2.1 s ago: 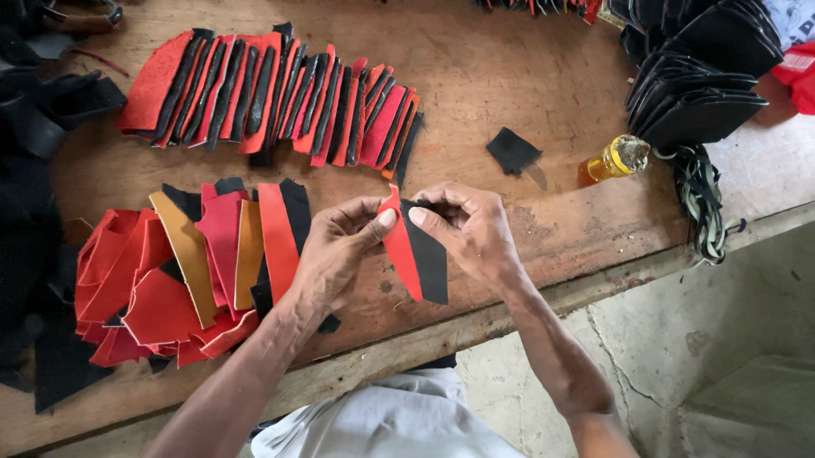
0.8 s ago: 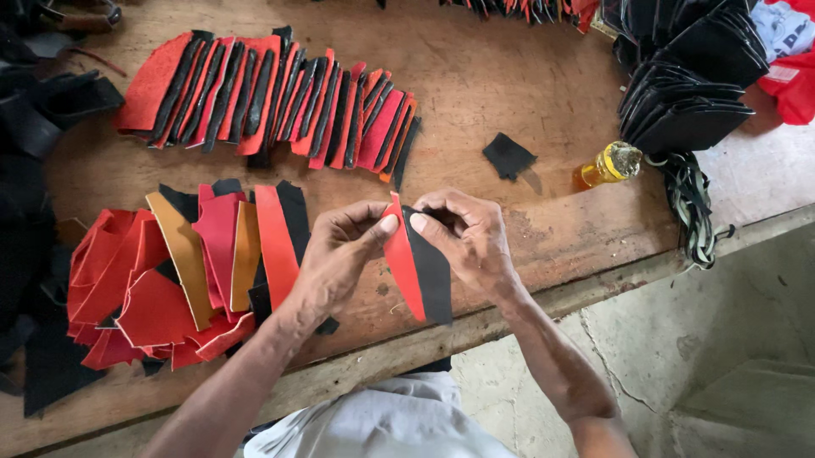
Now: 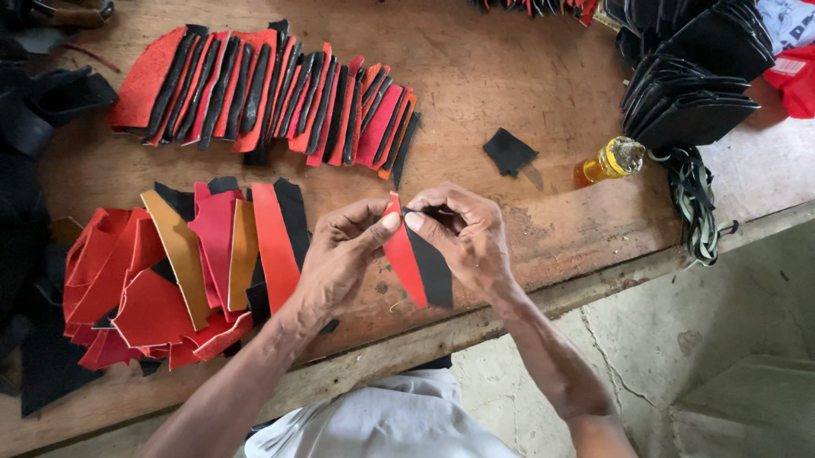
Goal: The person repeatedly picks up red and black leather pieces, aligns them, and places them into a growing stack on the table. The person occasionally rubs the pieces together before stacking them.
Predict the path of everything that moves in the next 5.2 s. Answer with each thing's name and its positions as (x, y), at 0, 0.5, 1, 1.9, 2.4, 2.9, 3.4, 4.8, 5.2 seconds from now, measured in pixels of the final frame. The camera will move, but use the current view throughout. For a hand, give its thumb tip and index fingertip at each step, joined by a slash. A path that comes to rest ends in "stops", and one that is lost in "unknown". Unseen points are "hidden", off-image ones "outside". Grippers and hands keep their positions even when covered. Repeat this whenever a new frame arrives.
joined red and black leather piece: (416, 257) (410, 262) (404, 272) (311, 272) (310, 262) stops
orange leather piece: (400, 136) (400, 136) (400, 136) (400, 136) (400, 136) (400, 136) (400, 136) (532, 161) (457, 214)
black leather triangle with writing: (406, 146) (406, 146) (406, 146) (406, 146) (406, 146) (406, 146) (406, 146) (535, 179) (462, 227)
left hand: (392, 219)/(405, 216) (396, 222)/(402, 216) (393, 224)/(395, 212) (306, 210)/(301, 149) (405, 135)/(417, 89) (411, 146)/(421, 102) (404, 146)/(410, 100) (413, 146)/(413, 105) (431, 183)/(433, 176)
right hand: (413, 219)/(414, 211) (412, 220)/(412, 210) (410, 224)/(413, 217) (361, 308)/(347, 265) (432, 136)/(436, 110) (424, 137)/(434, 92) (424, 133)/(434, 92) (561, 158)/(569, 153) (482, 262)/(467, 238)

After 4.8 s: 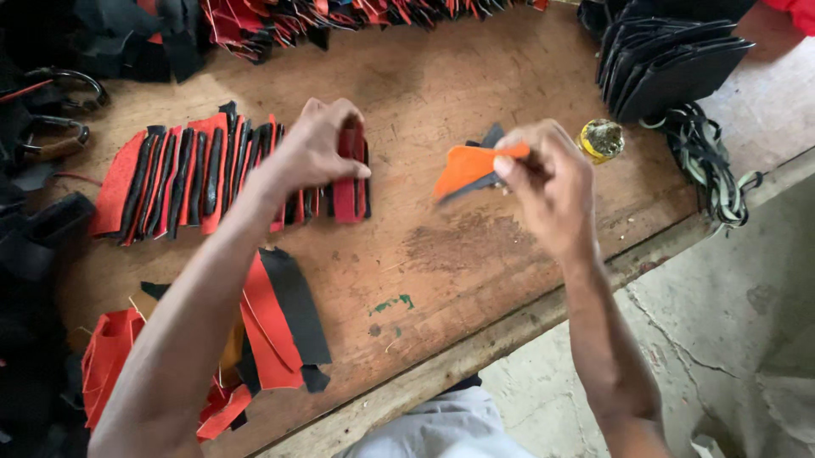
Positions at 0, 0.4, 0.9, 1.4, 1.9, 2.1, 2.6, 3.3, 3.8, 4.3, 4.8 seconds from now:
orange leather piece: (469, 167) (414, 235) (417, 248) (417, 252) (428, 316) (416, 339) (392, 328) (380, 331) (394, 328) (390, 332) (387, 319)
black leather triangle with writing: (474, 186) (422, 246) (423, 260) (500, 292) (482, 279) (454, 295) (419, 296) (408, 296) (418, 293) (415, 303) (420, 278)
left hand: (366, 173)/(356, 134) (391, 206)/(391, 198) (406, 227)/(407, 218) (415, 232)/(406, 213) (440, 277)/(437, 251) (416, 286)/(422, 277) (388, 279)/(392, 266) (387, 276)/(391, 267) (392, 282)/(398, 267) (394, 282)/(401, 269) (391, 286)/(391, 267)
right hand: (496, 156)/(503, 150) (452, 276)/(428, 257) (447, 267)/(424, 237) (497, 305)/(491, 287) (476, 272)/(485, 241) (448, 281)/(459, 254) (415, 278)/(415, 258) (404, 274)/(405, 260) (407, 271)/(411, 259) (402, 280)/(408, 264) (415, 274)/(410, 257)

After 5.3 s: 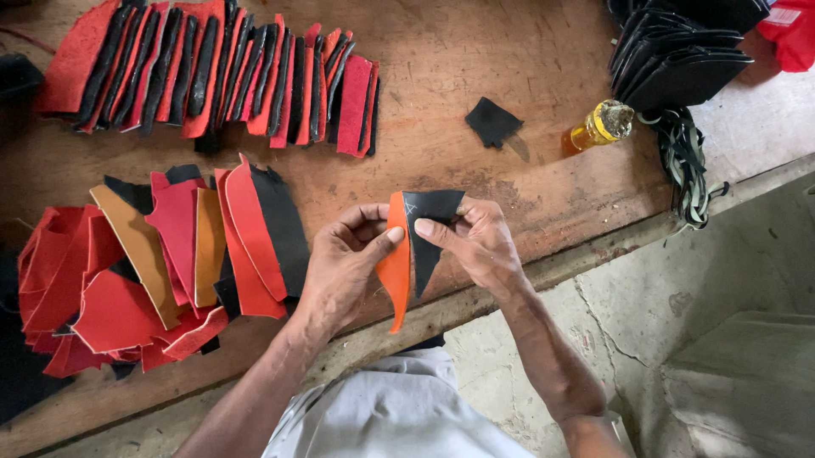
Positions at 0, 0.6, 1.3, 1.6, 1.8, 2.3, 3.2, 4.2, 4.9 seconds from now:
orange leather piece: (396, 261) (398, 250) (401, 241) (398, 231) (396, 222) (402, 220) (394, 223) (394, 210) (394, 213)
black leather triangle with writing: (428, 228) (425, 215) (431, 214) (431, 207) (428, 193) (439, 197) (431, 197) (433, 182) (428, 180)
left hand: (399, 232)/(400, 213) (395, 219)/(396, 201) (405, 244)/(407, 213) (403, 235)/(402, 207) (405, 239)/(394, 190) (409, 247)/(406, 199) (405, 238)/(405, 206) (405, 242)/(391, 193) (410, 244)/(411, 227)
right hand: (423, 227)/(415, 208) (420, 229)/(417, 202) (427, 228)/(419, 208) (421, 230)/(419, 219) (430, 236)/(428, 234) (436, 237)/(420, 232) (427, 232)/(415, 225) (424, 243)/(420, 238) (429, 238)/(429, 240)

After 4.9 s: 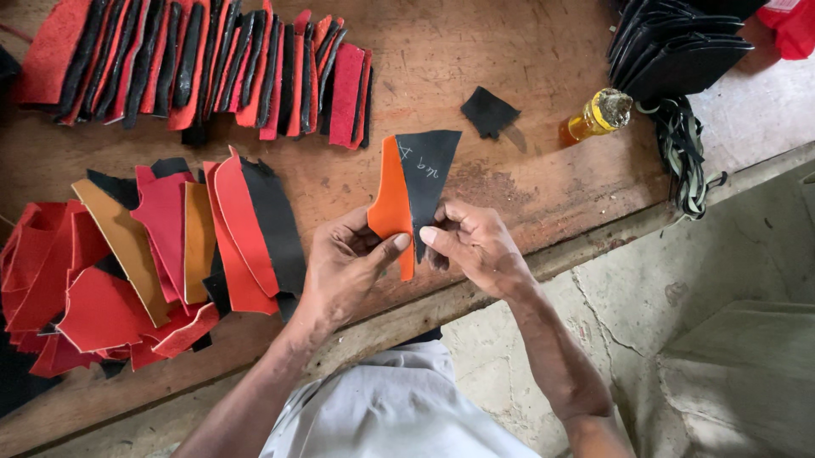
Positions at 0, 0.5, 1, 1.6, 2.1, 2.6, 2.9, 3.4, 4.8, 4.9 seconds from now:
orange leather piece: (391, 206) (393, 207) (385, 200) (383, 199) (382, 199) (378, 198) (370, 199) (371, 204) (248, 299) (247, 305)
black leather triangle with writing: (425, 172) (426, 172) (415, 161) (413, 158) (406, 155) (400, 155) (387, 154) (388, 157) (272, 214) (265, 219)
left hand: (407, 238)/(408, 221) (407, 242)/(409, 221) (404, 245)/(405, 217) (401, 246)/(399, 223) (401, 242)/(399, 224) (400, 241)/(397, 226) (398, 236)/(394, 228) (402, 240)/(395, 225) (272, 221)/(256, 166) (270, 226)/(250, 164)
right hand: (426, 232)/(426, 234) (422, 229)/(427, 236) (422, 239)/(421, 245) (420, 239)/(420, 249) (417, 238)/(420, 249) (413, 239)/(418, 246) (421, 227)/(415, 244) (411, 241)/(412, 231) (312, 310)/(292, 260) (309, 311)/(289, 265)

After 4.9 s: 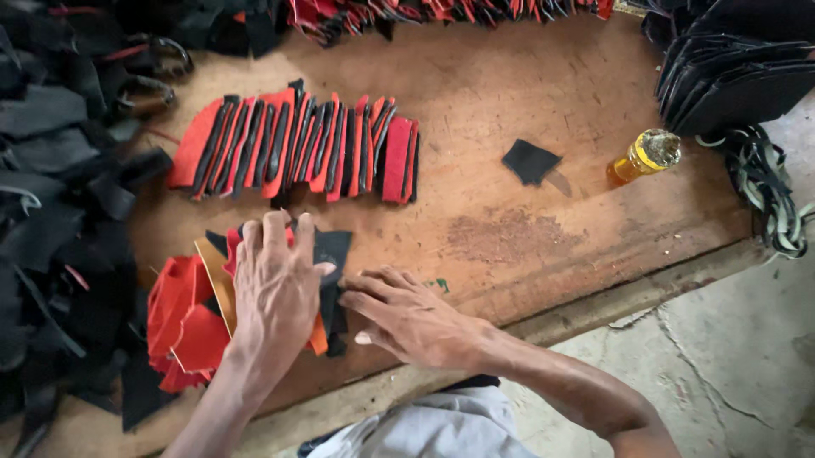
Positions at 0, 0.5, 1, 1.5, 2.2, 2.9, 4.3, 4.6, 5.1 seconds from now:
orange leather piece: (317, 335) (318, 284) stops
red tapered leather piece: (411, 162) (411, 162) (411, 162) (411, 162) (411, 162) (409, 126) (502, 68) (428, 247) (438, 284)
plain black leather piece: (416, 168) (416, 168) (416, 168) (416, 168) (416, 168) (417, 129) (513, 79) (448, 248) (449, 296)
left hand: (327, 267)/(311, 219) (398, 201)/(410, 157) (386, 182)/(402, 156) (388, 197)/(409, 132) (369, 173)/(394, 141) (380, 167)/(398, 140) (390, 193)/(400, 165) (454, 209)/(468, 206) (451, 255)/(461, 254)
right hand: (358, 339)/(342, 300) (434, 176)/(442, 158) (425, 163)/(425, 150) (420, 155)/(430, 147) (419, 159)/(424, 131) (412, 165)/(414, 128) (524, 118)/(530, 110) (486, 226)/(490, 219) (466, 285)/(458, 250)

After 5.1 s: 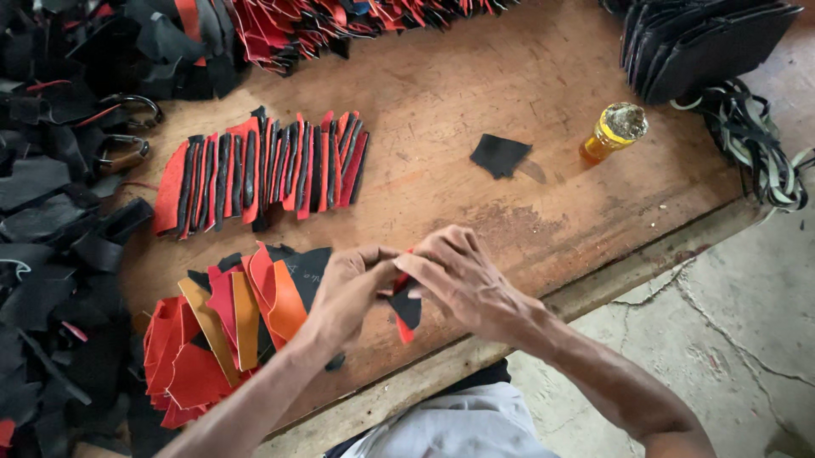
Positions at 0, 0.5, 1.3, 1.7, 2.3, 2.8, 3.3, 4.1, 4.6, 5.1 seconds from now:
red tapered leather piece: (404, 293) (361, 288) (379, 280) (369, 265) (371, 271) (361, 283) stops
plain black leather piece: (407, 304) (469, 333) (427, 268) (418, 254) (398, 265) (385, 273) (384, 276) (394, 286) stops
left hand: (400, 264)/(412, 262) (358, 247)/(359, 242) (385, 281)/(380, 252) (384, 280)/(382, 251) (381, 264)/(384, 252) (364, 260)/(368, 246) (367, 263)/(372, 250) (366, 259)/(378, 256) (375, 266)/(380, 249) (375, 265)/(378, 251)
right hand: (415, 292)/(397, 260) (469, 325)/(480, 320) (434, 250)/(432, 231) (423, 262)/(427, 228) (403, 262)/(406, 239) (389, 261)/(392, 239) (388, 261)/(389, 240) (390, 258)/(394, 253) (390, 257)/(391, 255) (393, 257)/(400, 260)

